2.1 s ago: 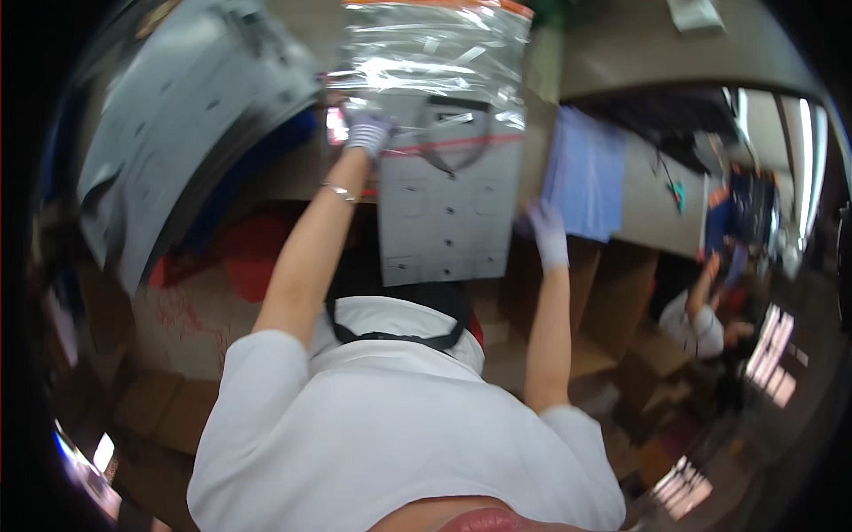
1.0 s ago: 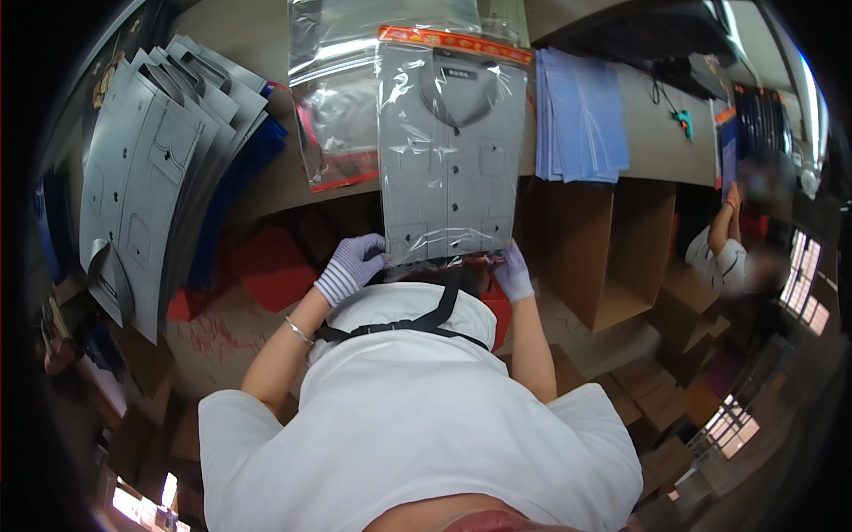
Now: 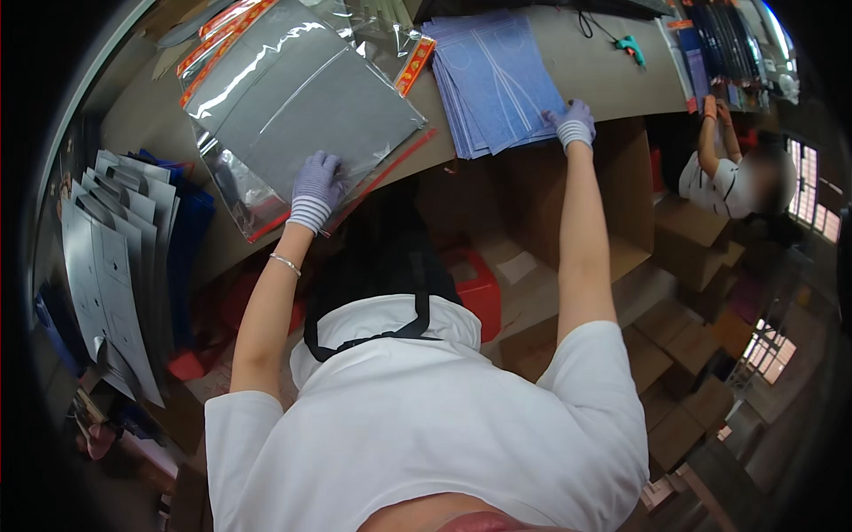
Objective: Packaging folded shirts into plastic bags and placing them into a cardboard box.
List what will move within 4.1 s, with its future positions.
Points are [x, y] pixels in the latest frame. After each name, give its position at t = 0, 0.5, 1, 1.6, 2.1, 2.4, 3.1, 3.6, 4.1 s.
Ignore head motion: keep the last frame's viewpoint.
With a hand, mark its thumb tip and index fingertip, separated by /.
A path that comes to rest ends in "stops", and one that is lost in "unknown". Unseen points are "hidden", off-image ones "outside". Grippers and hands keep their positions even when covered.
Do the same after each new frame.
gray folded paper shirt: [306, 106] [295, 101] [295, 101] [327, 157] [325, 158] [303, 162] [277, 136] [613, 35] [571, 89]
clear plastic bag with orange header: [306, 104] [296, 100] [316, 142] [331, 154] [326, 156] [304, 161] [277, 130] [613, 33] [581, 89]
blue folded paper jeans: [499, 77] [483, 169] [336, 155] [317, 120] [320, 122] [299, 131] [265, 108] hidden hidden
gray folded paper shirt: [104, 293] [104, 293] [104, 293] [104, 293] [104, 293] [104, 293] [104, 293] [104, 293] [107, 322]
thin red adhesive liner strip: hidden hidden hidden [367, 217] [493, 183] [450, 242] hidden hidden hidden
left hand: [337, 177]/[332, 167] [338, 142]/[337, 139] [340, 197]/[338, 189] [301, 242]/[318, 244] [286, 241]/[297, 242] [279, 241]/[299, 229] [227, 241]/[242, 213] [233, 232]/[243, 214] [135, 295]/[111, 291]
right hand: [553, 110]/[571, 107] [550, 232]/[550, 223] [411, 196]/[407, 180] [327, 252]/[321, 243] [556, 196]/[560, 195] [428, 255]/[421, 244] [325, 104]/[344, 93] [613, 101]/[617, 91] [461, 93]/[450, 75]

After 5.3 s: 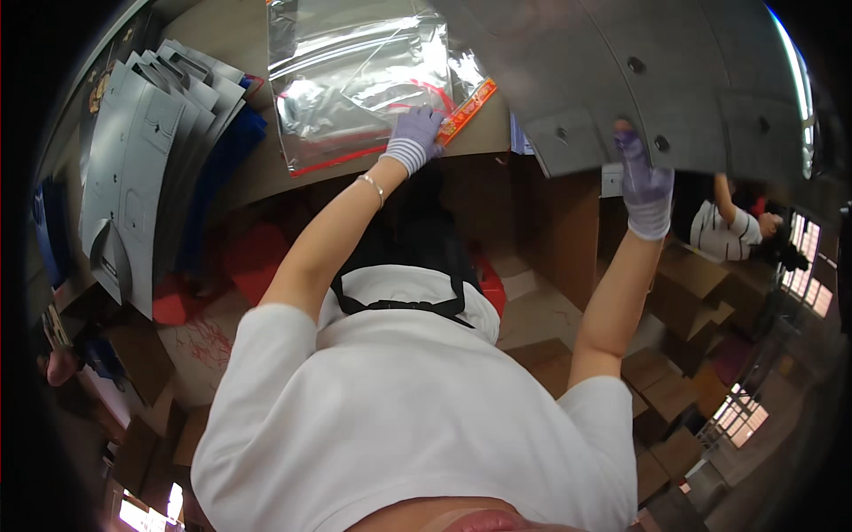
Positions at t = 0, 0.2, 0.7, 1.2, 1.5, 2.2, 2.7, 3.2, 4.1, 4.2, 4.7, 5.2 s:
gray folded paper shirt: [632, 66] [646, 125] [535, 147] [576, 177] [475, 175] [462, 219] [437, 206] [474, 191] [452, 154] [453, 149] [459, 140] [420, 131]
clear plastic bag with orange header: [419, 80] [447, 61] [371, 55] [370, 60] [341, 71] [372, 53] [374, 49] [377, 55] [336, 46] [340, 46] [352, 51] [402, 25]
left hand: [440, 134]/[436, 122] [423, 112]/[423, 113] [327, 2]/outside [394, 100]/[392, 105] [384, 85]/[384, 89] [349, 109]/[348, 104] [331, 141]/[336, 131] [329, 140]/[321, 130] [336, 108]/[333, 106] [324, 108]/[324, 105] [344, 117]/[341, 114] [337, 87]/[340, 88]
right hand: [610, 139]/[623, 121] [636, 193]/[641, 180] [554, 241]/[559, 233] [573, 285]/[582, 272] [508, 269]/[516, 256] [527, 278]/[523, 262] [477, 244]/[470, 248] [490, 246]/[482, 243] [501, 216]/[499, 204] [508, 212]/[507, 197] [495, 218]/[490, 204] [498, 117]/[498, 119]

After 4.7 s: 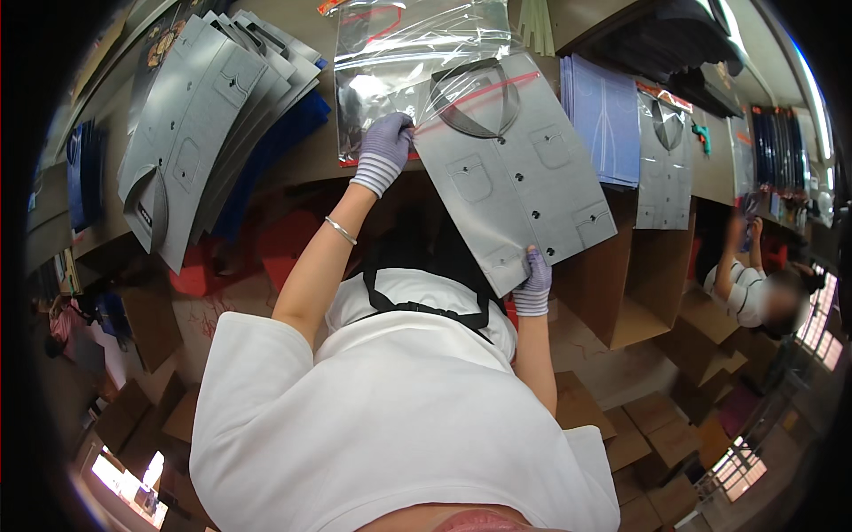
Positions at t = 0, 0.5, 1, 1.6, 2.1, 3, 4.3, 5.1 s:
gray folded paper shirt: [513, 170] [476, 154] [476, 154] [522, 157] [521, 82] [521, 82] [462, 125] [431, 119]
clear plastic bag with orange header: [426, 64] [474, 46] [466, 69] [517, 157] [476, 81] [489, 74] [470, 125] [435, 119]
blue folded paper jeans: [606, 120] [606, 120] [606, 120] [606, 120] [606, 120] [531, 210] [483, 92] [458, 95]
thin red adhesive liner strip: hidden hidden hidden hidden hidden hidden [480, 191] [519, 256]
left hand: [407, 126]/[405, 123] [402, 94]/[405, 96] [404, 126]/[399, 128] [409, 254]/[408, 249] [453, 189]/[452, 183] [483, 127]/[480, 125] [399, 188]/[413, 199] [371, 177]/[394, 177]
right hand: [532, 250]/[529, 236] [550, 154]/[549, 156] [539, 136]/[539, 133] [585, 227]/[589, 206] [568, 158]/[582, 154] [590, 277]/[590, 275] [425, 204]/[424, 192] [510, 259]/[510, 250]

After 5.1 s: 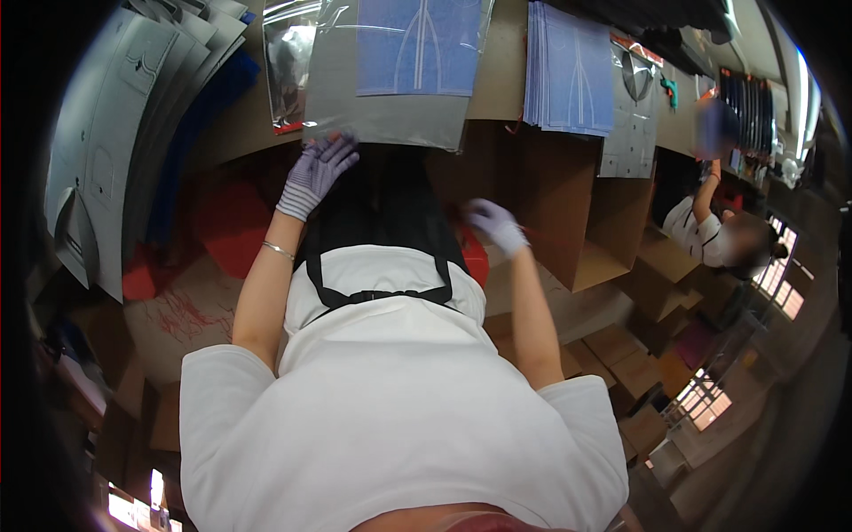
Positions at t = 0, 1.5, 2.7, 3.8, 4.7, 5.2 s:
gray folded paper shirt: [393, 66] [668, 138] hidden [637, 112] stops
clear plastic bag with orange header: [393, 66] [664, 142] hidden [640, 112] stops
blue folded paper jeans: [418, 40] [670, 148] hidden [643, 116] stops
gray folded paper shirt: [104, 140] [104, 140] [647, 69] [468, 247] [428, 183] [425, 185]
clear plastic bag with orange header: [289, 60] [289, 60] [353, 26] [360, 25] [368, 18] [372, 29]
left hand: [318, 138]/[344, 136] [310, 78]/[314, 71] [355, 99]/[355, 94] [355, 27]/[340, 23] [283, 107]/[281, 94] [288, 114]/[286, 106]
right hand: [477, 217]/[475, 207] [651, 109]/[648, 106] [647, 185]/[652, 163] [555, 294]/[553, 271] [491, 255]/[491, 235] [480, 258]/[479, 243]

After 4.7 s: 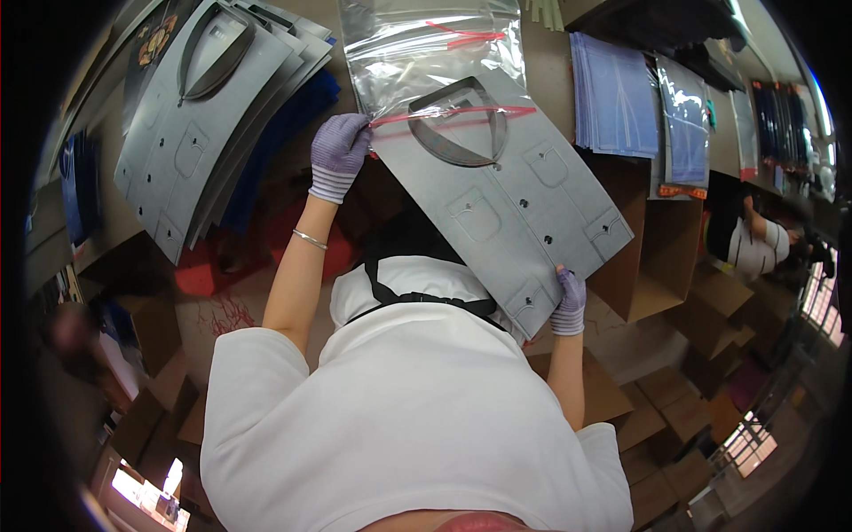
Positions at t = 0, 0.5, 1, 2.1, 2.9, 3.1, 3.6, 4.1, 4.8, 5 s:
gray folded paper shirt: [503, 199] [500, 202] [508, 202] [492, 136] [499, 147] [500, 143] [517, 116] [504, 52] [484, 55] [484, 55]
clear plastic bag with orange header: [437, 53] [440, 63] [442, 66] [478, 56] [496, 61] [496, 80] [513, 111] [500, 44] [481, 49] [486, 51]
blue folded paper jeans: [618, 96] [618, 96] [618, 96] [618, 96] [618, 96] [618, 96] [618, 96] [618, 96] [635, 143] [667, 174]
left hand: [368, 129]/[366, 118] [371, 137]/[369, 130] [377, 144]/[376, 141] [423, 109]/[418, 114] [435, 87]/[430, 86] [432, 133]/[430, 132] [487, 237]/[486, 226] [460, 201]/[465, 200] [483, 112]/[485, 104] [496, 95]/[494, 96]
right hand: [561, 269]/[559, 253] [551, 273]/[549, 260] [546, 275]/[545, 266] [560, 109]/[563, 108] [572, 132]/[573, 125] [569, 172]/[567, 164] [581, 215]/[573, 211] [498, 146]/[489, 133] [635, 190]/[628, 192] [644, 238]/[634, 238]

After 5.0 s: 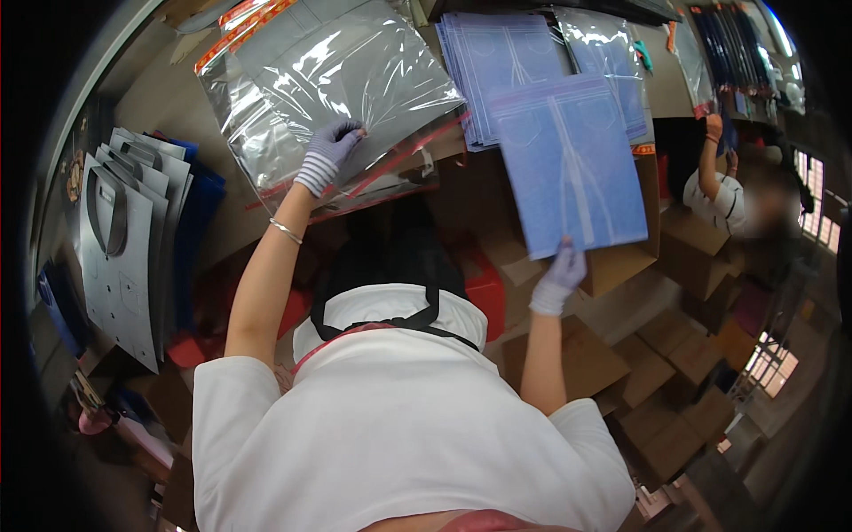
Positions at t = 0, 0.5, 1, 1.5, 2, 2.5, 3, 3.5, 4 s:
gray folded paper shirt: [346, 86] [346, 86] [346, 86] [346, 86] [347, 115] [336, 130] [324, 141] [309, 123] [286, 103]
clear plastic bag with orange header: [346, 82] [309, 118] [287, 123] [316, 114] [316, 131] [309, 148] [309, 149] [296, 127] [255, 116]
blue folded paper jeans: [568, 165] [404, 224] [376, 229] [335, 80] [340, 78] [335, 96] [332, 100] [324, 89] [306, 59]
thin red adhesive liner strip: hidden hidden hidden hidden [396, 174] [384, 186] hidden hidden hidden
left hand: [361, 132]/[362, 131] [368, 147]/[367, 138] [339, 153]/[337, 148] [339, 159]/[341, 155] [330, 205]/[344, 206] [318, 212]/[325, 212] [307, 221]/[320, 224] [249, 208]/[267, 182] [250, 199]/[273, 182]
right hand: [562, 237]/[553, 238] [419, 276]/[411, 283] [413, 275]/[407, 280] [377, 161]/[383, 168] [347, 211]/[341, 201] [331, 224]/[329, 211] [576, 229]/[582, 225] [399, 151]/[394, 162] [377, 96]/[385, 85]

